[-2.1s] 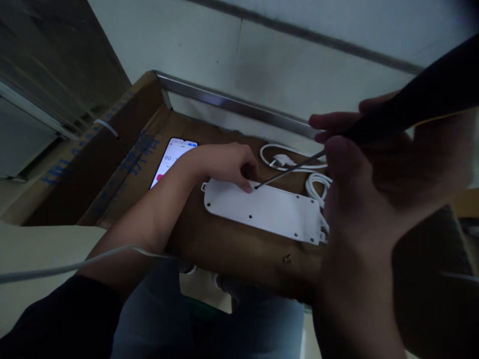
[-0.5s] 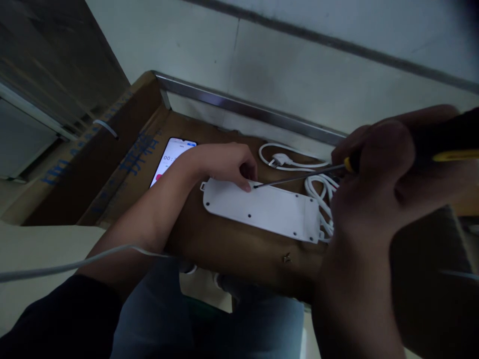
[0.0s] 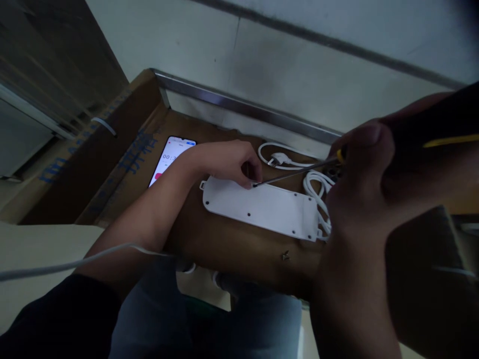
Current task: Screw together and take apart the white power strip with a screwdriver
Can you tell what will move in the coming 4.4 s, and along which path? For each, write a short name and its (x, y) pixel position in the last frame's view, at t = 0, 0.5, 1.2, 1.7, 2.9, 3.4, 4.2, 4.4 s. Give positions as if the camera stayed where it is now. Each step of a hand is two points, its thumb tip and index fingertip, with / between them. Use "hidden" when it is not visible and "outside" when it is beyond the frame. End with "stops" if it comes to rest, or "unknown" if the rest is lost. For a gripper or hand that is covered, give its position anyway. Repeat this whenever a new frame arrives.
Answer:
black and yellow screwdriver: (344, 154) (340, 149) (333, 143) stops

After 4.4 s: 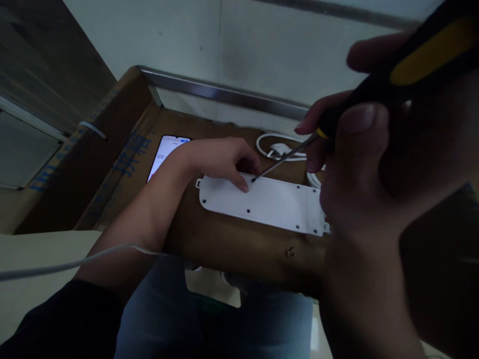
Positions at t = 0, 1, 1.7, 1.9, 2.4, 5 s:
black and yellow screwdriver: (328, 124) (328, 125) (327, 125) (327, 125) (329, 124) (315, 105)
left hand: (247, 190)/(255, 181) (248, 190)/(255, 181) (246, 189)/(255, 180) (246, 189)/(255, 180) (246, 189)/(256, 179) (290, 160)/(270, 161)
right hand: (362, 108)/(349, 69) (364, 106)/(355, 65) (358, 113)/(372, 75) (359, 112)/(370, 73) unknown

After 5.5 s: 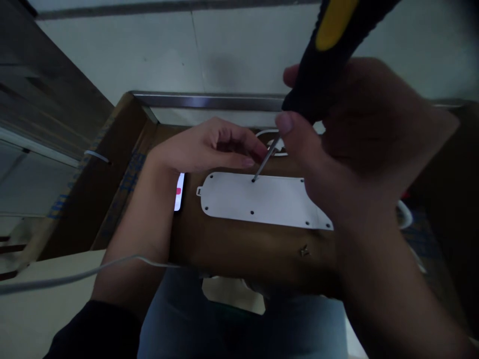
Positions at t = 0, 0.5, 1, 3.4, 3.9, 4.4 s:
black and yellow screwdriver: (296, 102) (294, 105) (299, 97) hidden hidden (414, 61)
left hand: (256, 170)/(267, 161) (263, 180)/(262, 171) (249, 184)/(253, 177) (309, 252)/(310, 271) (305, 250)/(298, 255) (273, 137)/(299, 153)
right hand: (283, 130)/(287, 93) (269, 140)/(296, 90) (286, 117)/(284, 95) unknown

